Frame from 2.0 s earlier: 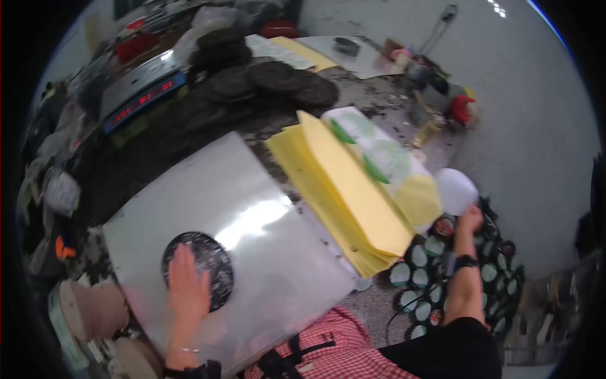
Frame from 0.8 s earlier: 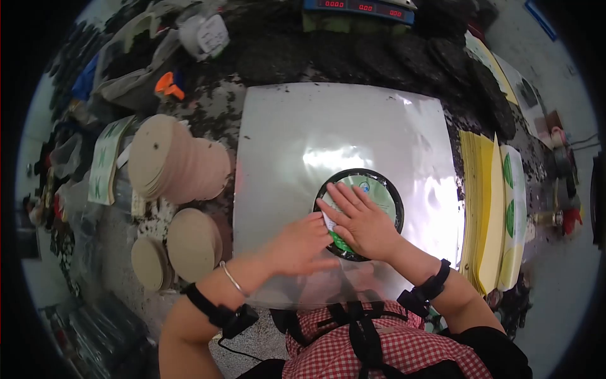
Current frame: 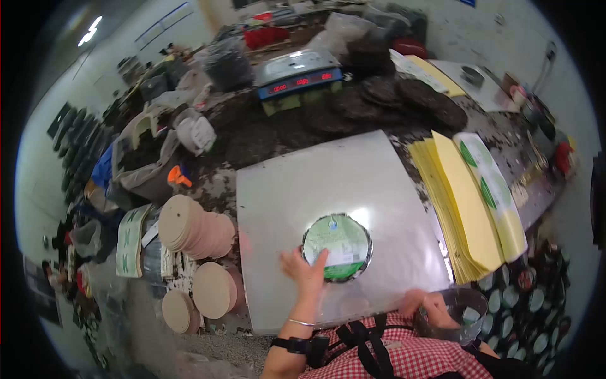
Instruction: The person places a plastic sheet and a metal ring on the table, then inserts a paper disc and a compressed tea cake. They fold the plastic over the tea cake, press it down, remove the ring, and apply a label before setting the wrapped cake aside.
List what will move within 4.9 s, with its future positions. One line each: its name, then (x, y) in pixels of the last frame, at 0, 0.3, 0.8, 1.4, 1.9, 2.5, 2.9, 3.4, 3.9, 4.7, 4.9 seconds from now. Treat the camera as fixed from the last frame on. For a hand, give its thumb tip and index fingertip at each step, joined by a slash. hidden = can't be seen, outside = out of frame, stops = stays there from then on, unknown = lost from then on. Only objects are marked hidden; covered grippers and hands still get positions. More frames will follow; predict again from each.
metal ring mold: (453, 316) (461, 319) (455, 237) (331, 226) stops
plastic-wrapped tea cake: (337, 248) (587, 251) hidden hidden hidden hidden hidden hidden hidden hidden hidden
round green and white label: (337, 247) (588, 248) hidden hidden hidden hidden hidden hidden hidden hidden hidden
clear plastic sheet: hidden hidden (358, 232) (318, 228) stops
beige paper disc: (212, 290) (212, 290) (212, 290) (212, 290) (212, 290) (209, 287) (209, 287) (328, 209) hidden hidden hidden
dark compressed tea cake: hidden hidden hidden (252, 146) (252, 146) (251, 151) (264, 127) (326, 140) (332, 218) (324, 232) (321, 235)
left hand: (334, 245)/(311, 236) (472, 310)/(474, 297) (356, 226)/(358, 233) (339, 280)/(324, 258) (235, 300)/(208, 293) (229, 298)/(211, 291) (209, 307)/(199, 300) (338, 233)/(337, 220) (331, 237)/(318, 190) (302, 259)/(275, 244) (205, 263)/(204, 244)
right hand: (424, 298)/(408, 315) (438, 320)/(423, 327) (427, 271)/(423, 264) (389, 263)/(387, 240) (403, 222)/(399, 214) (261, 159)/(251, 150) (275, 123)/(248, 123) (371, 164)/(339, 146) (344, 235)/(324, 195) (328, 250)/(316, 226) (343, 183)/(344, 127)

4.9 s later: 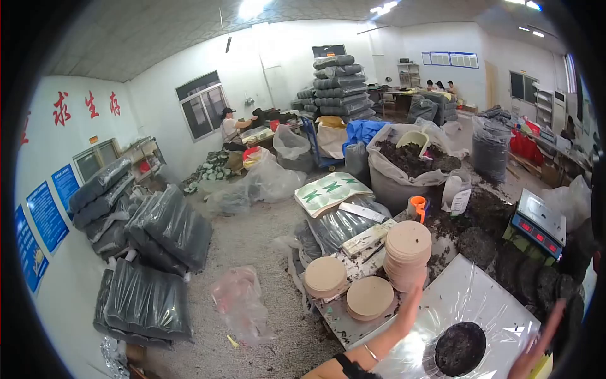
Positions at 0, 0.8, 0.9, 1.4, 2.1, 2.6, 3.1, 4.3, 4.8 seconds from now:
dark compressed tea cake: (476, 246) (476, 246) (476, 246) (476, 246) (476, 246) (476, 246) (476, 246) (494, 285) (465, 344)
left hand: (420, 289)/(424, 276) (441, 335)/(453, 341) (441, 338)/(450, 344) (411, 304)/(433, 307) unknown
right hand: (535, 334)/(556, 309) outside outside outside/(451, 370) (449, 369)/(455, 356) (493, 340)/(508, 323) (484, 274)/(486, 251) (507, 324)/(509, 299) (460, 377)/(462, 360)

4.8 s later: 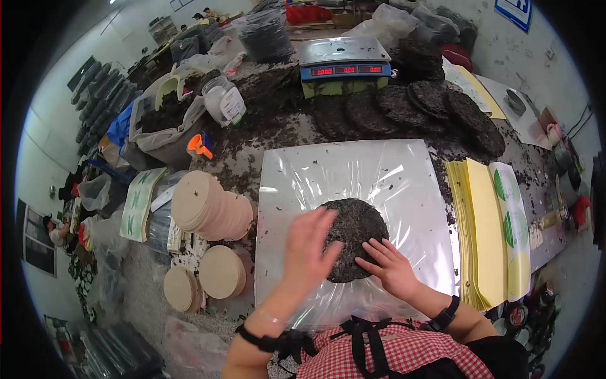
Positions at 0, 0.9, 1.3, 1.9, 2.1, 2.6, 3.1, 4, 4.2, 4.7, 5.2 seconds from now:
left hand: (331, 244)/(324, 212) (362, 254)/(360, 220) (354, 264)/(364, 229) (355, 269)/(363, 228) (358, 261)/(365, 224) (364, 261)/(373, 231) (368, 268)/(375, 230) (369, 269)/(375, 228) (368, 265)/(374, 227) (367, 263)/(372, 226) (348, 363)/(355, 339)
right hand: (378, 269)/(360, 258) (358, 282)/(355, 272) (369, 266)/(365, 254) (370, 224)/(372, 217) (368, 256)/(369, 247) (375, 275)/(369, 267) (370, 274)/(367, 270) (387, 167)/(393, 157) (451, 129)/(441, 124) (414, 296)/(411, 301) (357, 297)/(349, 278)

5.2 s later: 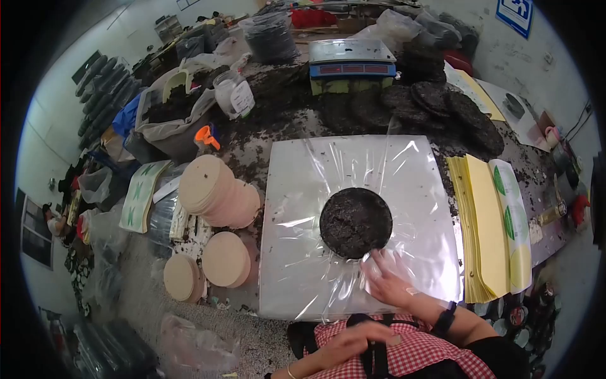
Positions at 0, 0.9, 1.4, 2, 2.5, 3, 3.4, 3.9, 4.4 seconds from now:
clear plastic sheet: (358, 227) (347, 216) (346, 234) (362, 240) (364, 231) stops
left hand: (367, 344)/(372, 320) (365, 222)/(359, 225) (335, 243)/(312, 212) (352, 236)/(359, 218) (355, 244)/(359, 223) (367, 248)/(363, 218) (366, 248)/(367, 218) (368, 249)/(365, 210) (361, 259)/(369, 219)
right hand: (369, 282)/(362, 261) (361, 213)/(371, 185) (352, 234)/(350, 214) (365, 234)/(362, 214) (359, 237)/(358, 216) (365, 229)/(365, 217) (378, 246)/(371, 239) (371, 235)/(370, 229) (370, 244)/(365, 241)

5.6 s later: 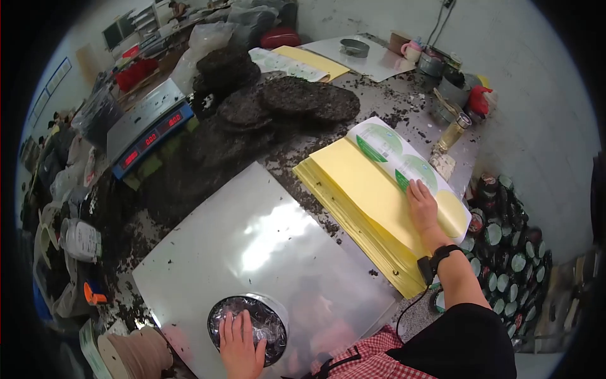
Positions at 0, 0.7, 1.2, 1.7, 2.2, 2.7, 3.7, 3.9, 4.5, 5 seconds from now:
metal ring mold: (248, 330) (248, 330) (248, 330) (248, 330) (265, 342) (385, 310) (293, 315) (272, 305) (429, 234) (322, 262)
round green and white label: (416, 175) (248, 342) (207, 349) (216, 369) outside outside hidden hidden hidden hidden
clear plastic sheet: hidden hidden hidden hidden hidden hidden hidden hidden (259, 310) (256, 298)
left hand: (266, 343)/(251, 315) (260, 338)/(247, 317) (253, 337)/(248, 317) (261, 377)/(255, 368) (226, 345)/(222, 325) (239, 358)/(222, 354) outside outside (364, 321)/(345, 307) (195, 306)/(205, 322)
right hand: (413, 198)/(409, 188) (295, 341)/(276, 312) (270, 354)/(242, 328) (243, 357)/(218, 343) (279, 372)/(258, 365) (302, 317)/(293, 305) (318, 352)/(308, 337) (306, 343)/(307, 338) (410, 282)/(411, 278) (327, 322)/(321, 319)

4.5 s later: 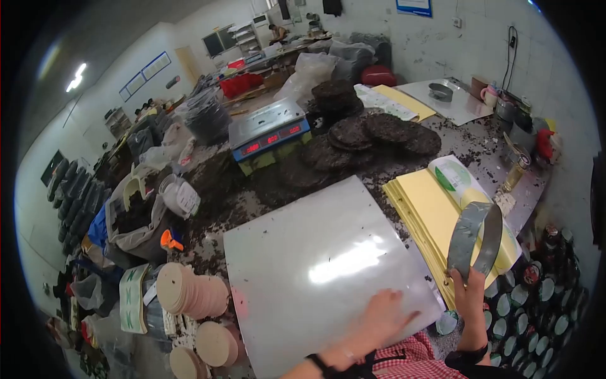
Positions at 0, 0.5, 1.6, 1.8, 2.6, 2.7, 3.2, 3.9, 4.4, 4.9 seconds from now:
metal ring mold: (474, 243) (392, 252) (316, 273) stops
dark compressed tea cake: hidden hidden (400, 144) (395, 150) (343, 202) (343, 208) (357, 205) (318, 271) (323, 276) (321, 283)
left hand: (410, 311)/(399, 294) (291, 250)/(293, 263) unknown
right hand: (452, 272)/(454, 271) (383, 294)/(379, 290) unknown

